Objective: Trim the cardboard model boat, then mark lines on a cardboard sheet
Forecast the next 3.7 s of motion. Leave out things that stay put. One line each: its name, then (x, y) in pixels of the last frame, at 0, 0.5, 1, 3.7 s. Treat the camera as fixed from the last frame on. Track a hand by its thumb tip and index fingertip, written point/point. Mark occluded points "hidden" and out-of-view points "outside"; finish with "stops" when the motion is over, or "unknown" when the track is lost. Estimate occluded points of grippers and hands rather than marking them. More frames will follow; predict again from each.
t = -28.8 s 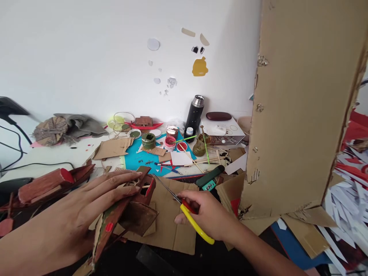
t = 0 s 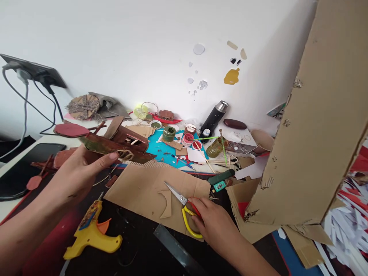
painted cardboard model boat: (118, 146) (128, 142) (142, 144) (109, 135)
scissors with red and yellow handles: (186, 205) (203, 197) (192, 214) (184, 217)
left hand: (122, 152)/(121, 145) (123, 147)/(127, 136) (132, 145)/(145, 134) (100, 122)/(115, 121)
right hand: (197, 217)/(187, 203) (214, 208)/(198, 193) (200, 233)/(176, 221) (183, 230)/(165, 225)

